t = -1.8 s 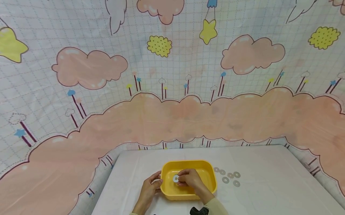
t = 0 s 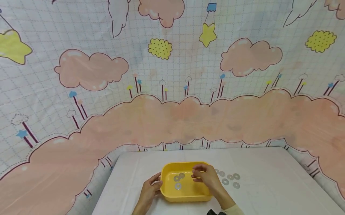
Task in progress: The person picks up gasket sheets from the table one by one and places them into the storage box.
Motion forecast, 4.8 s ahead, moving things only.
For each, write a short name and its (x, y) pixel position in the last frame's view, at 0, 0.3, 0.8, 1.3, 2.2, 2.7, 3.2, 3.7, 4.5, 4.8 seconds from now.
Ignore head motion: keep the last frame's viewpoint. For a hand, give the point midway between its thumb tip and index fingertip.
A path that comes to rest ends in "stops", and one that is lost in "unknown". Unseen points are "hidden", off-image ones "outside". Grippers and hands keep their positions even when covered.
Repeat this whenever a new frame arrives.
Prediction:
right hand: (189, 169) (194, 169) (207, 168) (218, 168) (234, 168) (237, 170) (236, 172) (234, 171) stops

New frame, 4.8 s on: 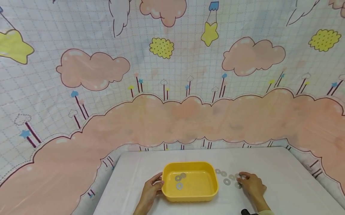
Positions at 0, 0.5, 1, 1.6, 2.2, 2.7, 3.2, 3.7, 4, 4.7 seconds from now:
round metal gasket washer: (238, 176) (241, 177) (242, 178) (241, 175) (237, 171) (234, 168) (230, 166) (226, 167) (222, 168) (212, 167)
right hand: (236, 176) (238, 177) (240, 176) (239, 172) (235, 169) (232, 167) (229, 165) (224, 165) (221, 166) (210, 165)

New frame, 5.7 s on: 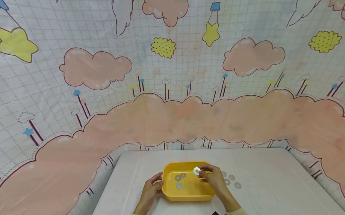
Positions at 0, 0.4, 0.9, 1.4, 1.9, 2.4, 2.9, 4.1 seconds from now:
round metal gasket washer: (197, 171) (194, 172) (189, 174) (188, 175) (189, 181) stops
right hand: (195, 170) (192, 170) (187, 172) (186, 174) (186, 176) (189, 172) (194, 170) (219, 168)

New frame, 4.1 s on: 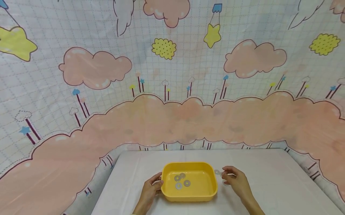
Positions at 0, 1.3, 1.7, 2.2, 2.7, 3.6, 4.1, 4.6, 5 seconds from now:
round metal gasket washer: (237, 186) (237, 186) (237, 186) (237, 186) (237, 187) (238, 188) (241, 186) (238, 178) (236, 176)
right hand: (219, 171) (236, 174) (238, 178) (235, 183) (233, 186) (236, 187) (238, 182) (235, 177) (233, 175)

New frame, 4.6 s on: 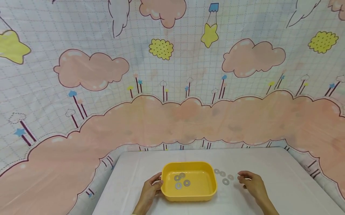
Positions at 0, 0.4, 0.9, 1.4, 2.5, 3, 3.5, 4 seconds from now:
round metal gasket washer: (238, 177) (235, 175) (232, 174) (226, 173) (210, 168) (203, 167) (197, 168) (192, 169)
right hand: (235, 176) (232, 174) (229, 173) (223, 171) (208, 167) (201, 166) (195, 167) (191, 167)

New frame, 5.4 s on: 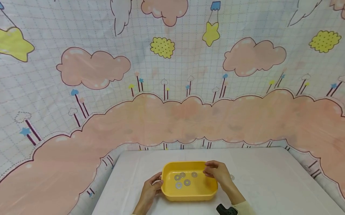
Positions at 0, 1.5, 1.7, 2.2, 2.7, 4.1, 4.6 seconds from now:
right hand: (202, 166) (228, 166) (229, 166) (230, 170) (229, 175) (231, 177) (230, 173)

